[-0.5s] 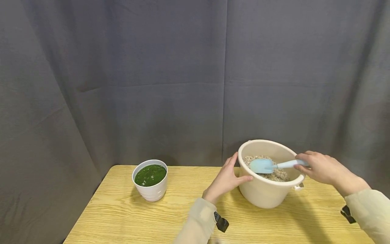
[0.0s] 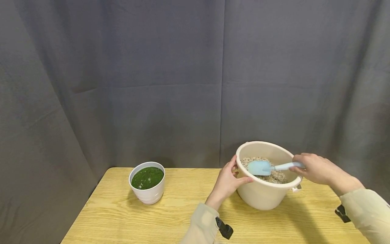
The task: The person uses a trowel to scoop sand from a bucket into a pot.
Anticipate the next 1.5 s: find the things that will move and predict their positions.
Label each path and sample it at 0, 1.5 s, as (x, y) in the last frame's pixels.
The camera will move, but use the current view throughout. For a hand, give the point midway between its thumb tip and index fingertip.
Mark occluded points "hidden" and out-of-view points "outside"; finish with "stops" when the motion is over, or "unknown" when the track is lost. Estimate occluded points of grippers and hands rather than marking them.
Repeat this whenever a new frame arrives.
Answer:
light blue trowel: (272, 168) (283, 165)
right hand: (287, 166) (293, 160)

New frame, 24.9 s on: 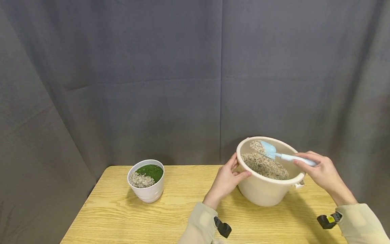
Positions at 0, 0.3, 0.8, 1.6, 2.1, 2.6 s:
light blue trowel: (278, 155) (277, 154) (275, 153) (260, 147) (249, 148) (239, 148)
left hand: (241, 158) (241, 159) (239, 158) (222, 158) (208, 159) (193, 160)
right hand: (289, 157) (288, 157) (287, 155) (272, 150) (262, 150) (252, 149)

